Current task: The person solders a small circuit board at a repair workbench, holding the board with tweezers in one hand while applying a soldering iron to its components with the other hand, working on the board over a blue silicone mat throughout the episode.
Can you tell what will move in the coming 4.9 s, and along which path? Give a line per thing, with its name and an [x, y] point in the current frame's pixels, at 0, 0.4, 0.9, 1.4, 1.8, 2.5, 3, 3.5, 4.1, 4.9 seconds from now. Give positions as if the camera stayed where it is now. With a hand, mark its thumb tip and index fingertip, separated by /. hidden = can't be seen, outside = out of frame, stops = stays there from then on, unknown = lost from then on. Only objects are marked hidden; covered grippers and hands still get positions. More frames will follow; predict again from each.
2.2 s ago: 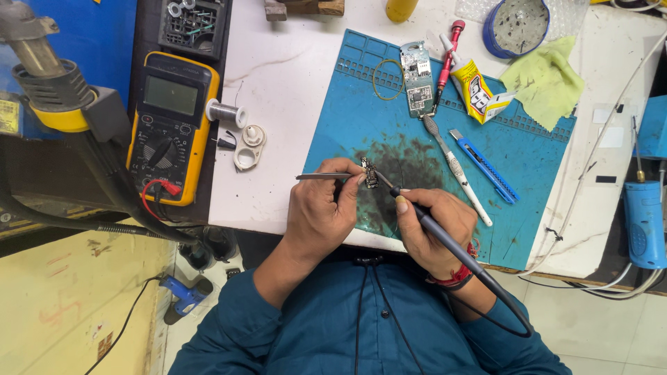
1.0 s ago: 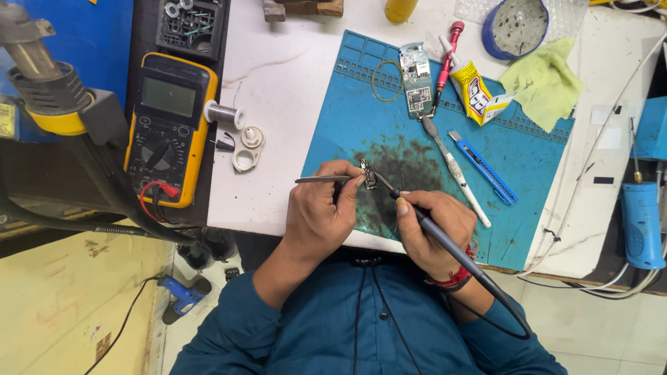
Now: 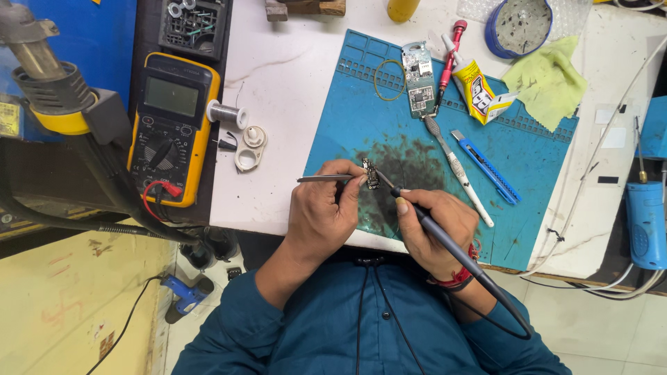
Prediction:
grey soldering iron: [442, 236] [443, 237] [443, 236] [444, 236] [444, 236] [444, 237] [415, 234] [423, 224] [447, 245] [440, 246]
right hand: [400, 200]/[407, 194] [400, 199]/[407, 193] [400, 199]/[407, 191] [401, 198]/[408, 194] [402, 199]/[409, 192] [402, 200]/[409, 196] [387, 201]/[390, 184] [392, 206]/[419, 171] [400, 208]/[402, 201] [394, 207]/[399, 201]

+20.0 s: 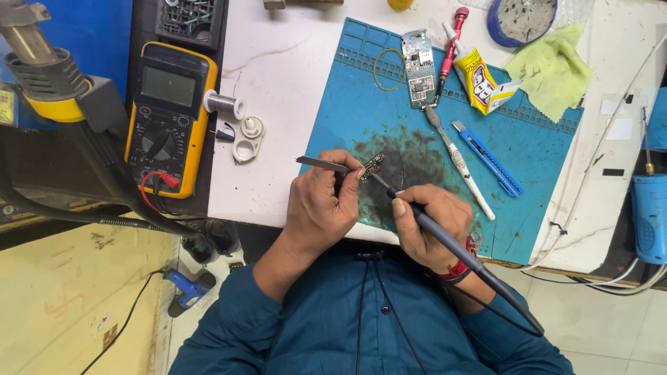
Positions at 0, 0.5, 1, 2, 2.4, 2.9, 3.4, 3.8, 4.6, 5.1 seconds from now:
grey soldering iron: [441, 235] [442, 234] [439, 235] [441, 236] [441, 236] [443, 234] [446, 233] [445, 233] [450, 234] [461, 232]
right hand: [398, 197]/[406, 196] [398, 196]/[406, 195] [396, 198]/[404, 196] [396, 198]/[403, 196] [395, 197]/[402, 196] [399, 196]/[407, 194] [402, 194]/[408, 194] [403, 193]/[409, 192] [407, 191]/[412, 193] [416, 189]/[420, 192]

